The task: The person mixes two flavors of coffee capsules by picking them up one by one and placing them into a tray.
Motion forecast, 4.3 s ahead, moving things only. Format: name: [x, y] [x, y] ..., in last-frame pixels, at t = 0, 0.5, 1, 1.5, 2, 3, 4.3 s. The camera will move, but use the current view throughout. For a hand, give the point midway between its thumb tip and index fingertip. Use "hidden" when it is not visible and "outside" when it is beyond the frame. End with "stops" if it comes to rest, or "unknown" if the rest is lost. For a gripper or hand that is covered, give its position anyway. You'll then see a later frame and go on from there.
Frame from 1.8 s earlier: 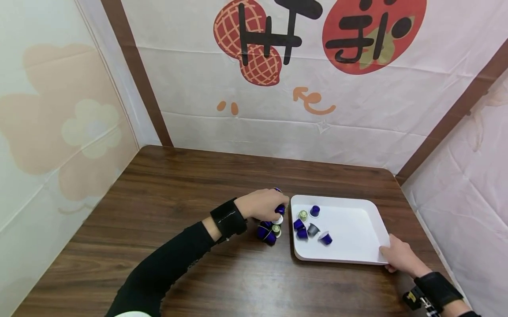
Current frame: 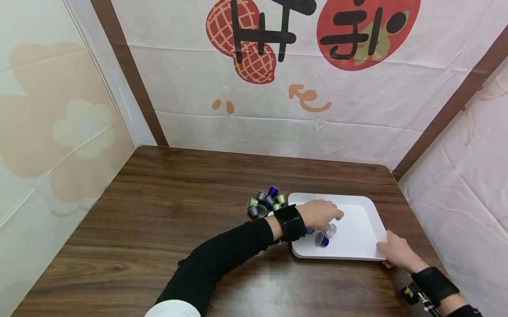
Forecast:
blue coffee capsule: [273, 191] hidden hidden hidden hidden [297, 191] [348, 238]
left hand: [323, 223] [288, 198] [269, 189] [265, 192] [263, 193] [287, 194] [336, 220]

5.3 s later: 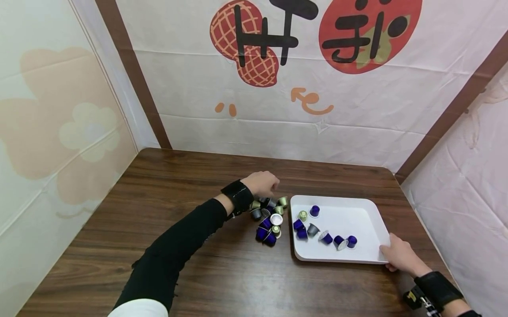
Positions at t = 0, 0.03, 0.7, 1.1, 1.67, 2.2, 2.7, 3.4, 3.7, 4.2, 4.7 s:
gray coffee capsule: [264, 200] [264, 200] hidden hidden [273, 188] [298, 195] [321, 209] [335, 223] [333, 234] stops
left hand: [263, 193] [262, 193] [255, 198] [256, 197] [262, 192] [288, 201] [309, 214] [323, 225] [317, 219] [281, 199] [247, 199]

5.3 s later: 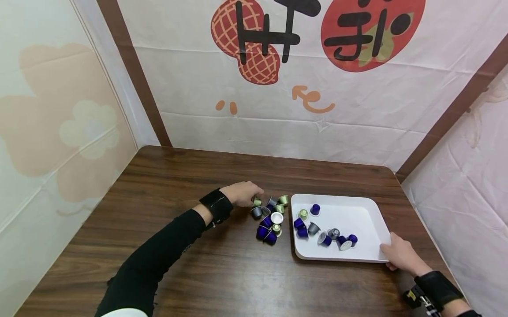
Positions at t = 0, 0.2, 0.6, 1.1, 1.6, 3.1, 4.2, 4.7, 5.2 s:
green coffee capsule: [257, 203] [257, 202] [257, 201] [260, 194] [286, 192] [336, 226] stops
left hand: [247, 202] [248, 202] [247, 199] [252, 194] [276, 196] [326, 224] [252, 208] [250, 214] [251, 214]

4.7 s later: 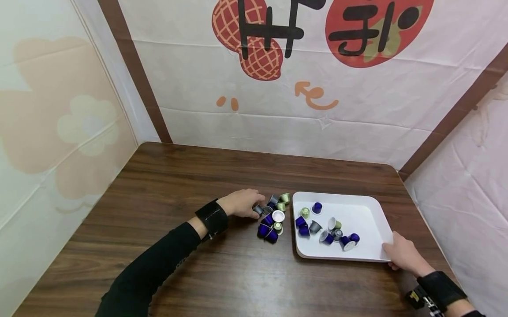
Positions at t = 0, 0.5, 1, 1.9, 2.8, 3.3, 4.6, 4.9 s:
gray coffee capsule: [259, 210] [259, 209] [256, 204] [289, 194] [333, 205] [347, 208] [377, 254] [377, 254]
left hand: [251, 213] [252, 212] [249, 206] [282, 198] [323, 209] [335, 214] [339, 218] [304, 199]

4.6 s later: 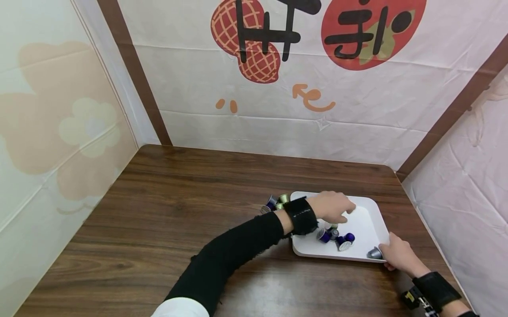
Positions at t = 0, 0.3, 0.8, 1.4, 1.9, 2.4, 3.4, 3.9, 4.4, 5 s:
gray coffee capsule: [271, 201] [271, 201] [271, 201] [271, 200] [267, 192] [277, 187] [331, 212] [355, 226] [360, 252] [360, 252]
left hand: [336, 217] [302, 199] [265, 197] [262, 199] [254, 193] [265, 190] [318, 214] [343, 227] [350, 237] [298, 204]

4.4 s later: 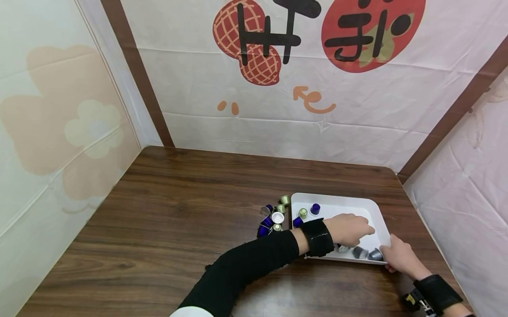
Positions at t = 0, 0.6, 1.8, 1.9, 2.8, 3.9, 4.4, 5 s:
dark blue coffee capsule: [267, 210] hidden [264, 207] [263, 208] [294, 196] [332, 205] [330, 215] [321, 215]
left hand: [351, 238] [299, 204] [256, 210] [255, 207] [288, 201] [321, 206] [322, 210] [289, 194]

